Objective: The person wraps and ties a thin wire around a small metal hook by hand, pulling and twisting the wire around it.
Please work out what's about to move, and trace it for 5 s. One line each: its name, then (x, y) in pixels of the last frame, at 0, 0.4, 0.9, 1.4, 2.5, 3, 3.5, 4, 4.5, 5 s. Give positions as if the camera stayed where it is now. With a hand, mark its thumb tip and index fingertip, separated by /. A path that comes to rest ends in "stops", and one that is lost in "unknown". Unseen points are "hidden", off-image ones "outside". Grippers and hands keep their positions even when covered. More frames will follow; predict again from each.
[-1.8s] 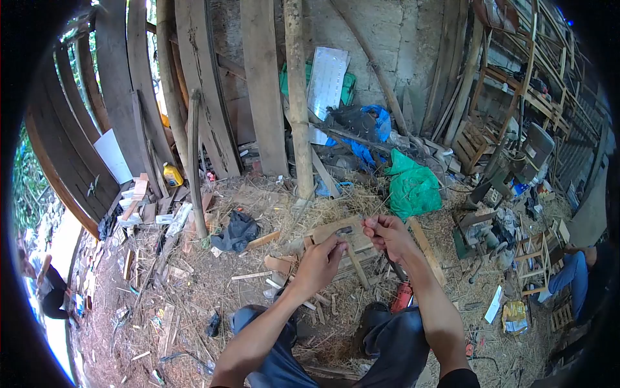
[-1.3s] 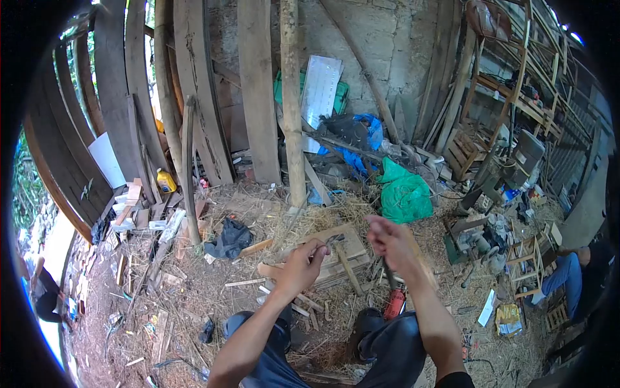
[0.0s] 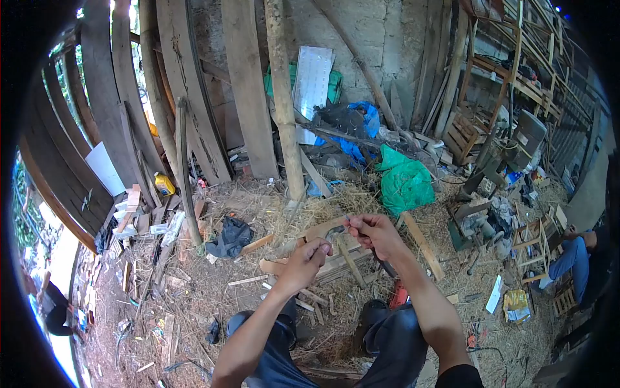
long dark metal knife: (383, 262) (400, 257) (379, 263) (379, 262) (330, 243) (340, 248) (349, 252) (360, 252) (352, 264) (357, 265)
small metal hook with thin wire: (327, 242) (313, 246) (321, 247) (328, 250) (299, 225) (259, 220) (307, 229) (317, 236) stops
left hand: (328, 248)/(331, 256) (313, 246)/(316, 252) (323, 249)/(325, 257) (326, 253)/(329, 261) (301, 220)/(303, 217) (254, 207)/(256, 204) (306, 223)/(309, 222) (319, 235)/(321, 235) stops
right hand: (353, 220)/(346, 224) (394, 205)/(387, 205) (360, 218)/(351, 220) (360, 217)/(355, 221) (320, 250)/(322, 250) (332, 257)/(334, 256) (336, 222)/(328, 221) (345, 214)/(341, 213) (330, 232)/(328, 230) (332, 226)/(330, 227)

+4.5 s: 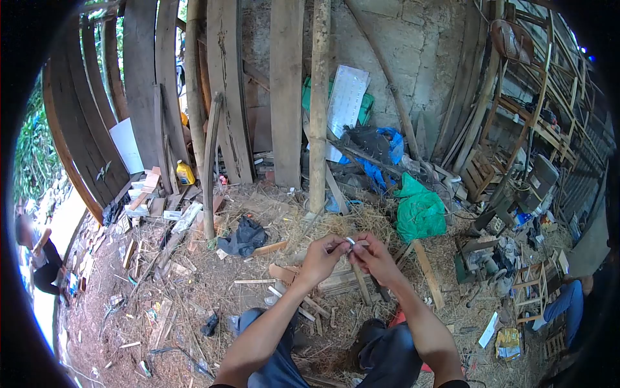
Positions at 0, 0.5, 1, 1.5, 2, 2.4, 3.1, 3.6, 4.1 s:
long dark metal knife: (372, 275) (376, 277) (376, 278) (382, 275) (386, 279) (382, 279) (381, 280) (387, 278) (405, 274)
left hand: (349, 245)/(350, 245) (348, 245)/(349, 246) (342, 247)/(344, 248) (350, 250)/(350, 251) (336, 247)/(336, 247) (348, 250)/(348, 250) (348, 250)/(348, 253) (349, 253)/(349, 257) (340, 252)/(337, 250)
right hand: (357, 244)/(355, 242) (359, 239)/(357, 240) (362, 239)/(357, 235) (362, 240)/(358, 241) (376, 238)/(370, 235) (362, 240)/(357, 241) (366, 240)/(358, 235) (373, 237)/(366, 238) (405, 227)/(403, 223)

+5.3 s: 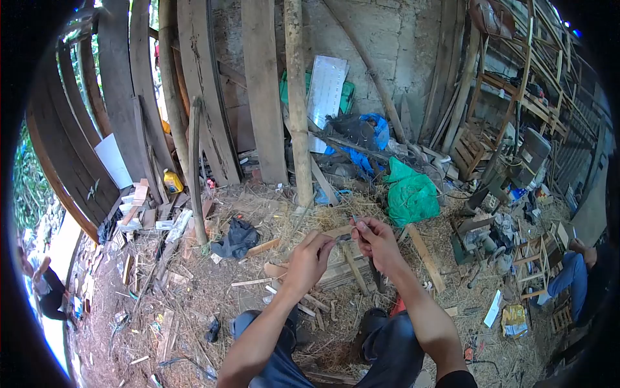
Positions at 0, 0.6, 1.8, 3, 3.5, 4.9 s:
long dark metal knife: (373, 266) (376, 269) (381, 267) (374, 264) (382, 269) (393, 267)
small metal hook with thin wire: (337, 239) (337, 241) (324, 240) (337, 240) (334, 243) (331, 245)
right hand: (360, 224)/(353, 221) (363, 225)/(356, 223) (365, 223)/(360, 226) (355, 228)/(350, 235) (361, 226)/(355, 227) (380, 214)/(374, 219)

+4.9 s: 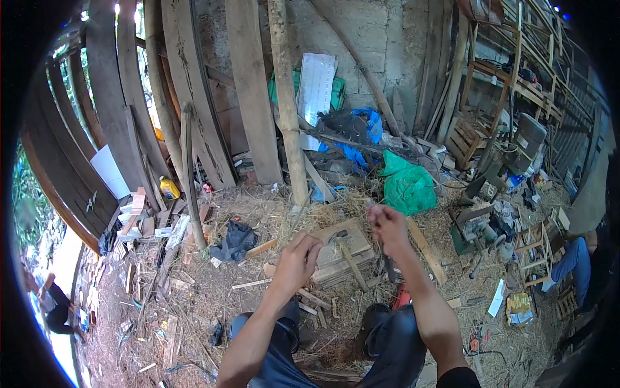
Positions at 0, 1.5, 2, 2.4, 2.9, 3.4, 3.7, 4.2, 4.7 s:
long dark metal knife: (387, 262) (384, 258) (367, 268) (381, 262) (372, 265) (383, 261) (403, 252) (369, 265) (387, 264)
small metal hook with thin wire: (322, 243) (310, 231) (331, 235) (335, 241) (327, 239) (331, 243) (325, 247) (328, 239) (315, 235)
left hand: (320, 247)/(319, 244) (309, 236)/(309, 233) (329, 241)/(331, 238) (332, 245)/(335, 243) (323, 241)/(326, 241) (329, 247)/(331, 247) (322, 249)/(324, 249) (324, 243)/(326, 242) (313, 244)/(314, 240)
right hand: (371, 210)/(365, 214) (373, 208)/(372, 202) (340, 228)/(334, 227) (353, 223)/(350, 227) (352, 221)/(347, 219) (361, 215)/(355, 218) (397, 197)/(393, 199) (346, 224)/(341, 226) (374, 213)/(368, 212)

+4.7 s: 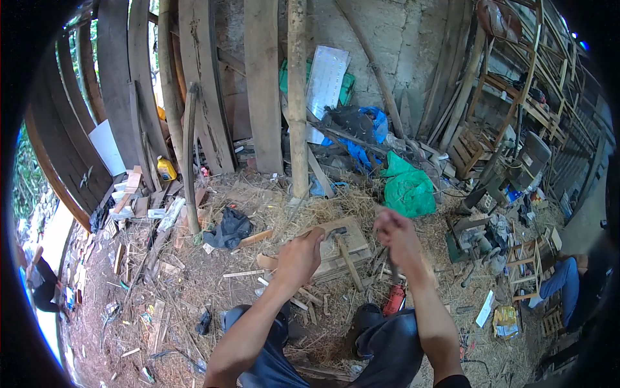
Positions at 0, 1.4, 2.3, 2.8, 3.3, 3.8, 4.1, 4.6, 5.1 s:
long dark metal knife: (392, 266) (386, 262) (391, 255) (356, 248) (367, 260) (376, 267) stops
small metal hook with thin wire: (323, 231) (342, 235) (325, 231) (321, 222) (334, 232) (339, 236) (341, 234) (337, 237) (336, 238)
left hand: (319, 240)/(321, 236) (336, 241)/(338, 242) (324, 235)/(322, 230) (321, 220)/(319, 217) (332, 234)/(332, 233) (338, 238)/(337, 238) (336, 239)/(337, 238) stops
right hand: (384, 214)/(377, 212) (367, 214)/(359, 219) (394, 207)/(389, 212) (338, 232)/(336, 232) (348, 222)/(341, 220) (352, 227)/(348, 229) (359, 222)/(353, 226) (355, 226)/(349, 229) (361, 219)/(357, 223)

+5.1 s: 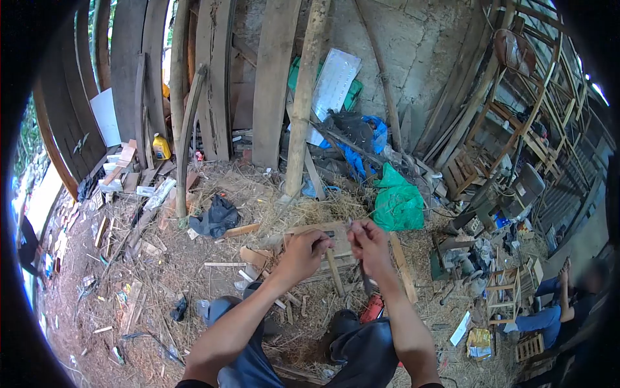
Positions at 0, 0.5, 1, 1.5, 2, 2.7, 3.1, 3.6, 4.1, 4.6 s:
long dark metal knife: (364, 275) (372, 268) (370, 272) (365, 278) (375, 273) (377, 270) (379, 271) (376, 273) (378, 271) (378, 256)
left hand: (326, 244)/(327, 241) (321, 246)/(323, 244) (324, 244)/(325, 242) (326, 245)/(326, 243) (322, 244)/(321, 242) (318, 242)/(317, 241) (317, 243)/(318, 242) (319, 246)/(319, 247) (322, 246)/(321, 247) (315, 246)/(315, 246)
right hand: (357, 225)/(352, 228) (374, 219)/(368, 222) (366, 222)/(360, 226) (351, 232)/(346, 235) (375, 221)/(369, 227) (380, 220)/(373, 222) (376, 218)/(371, 221) (373, 219)/(367, 224) (385, 215)/(379, 219) (399, 208)/(393, 212)

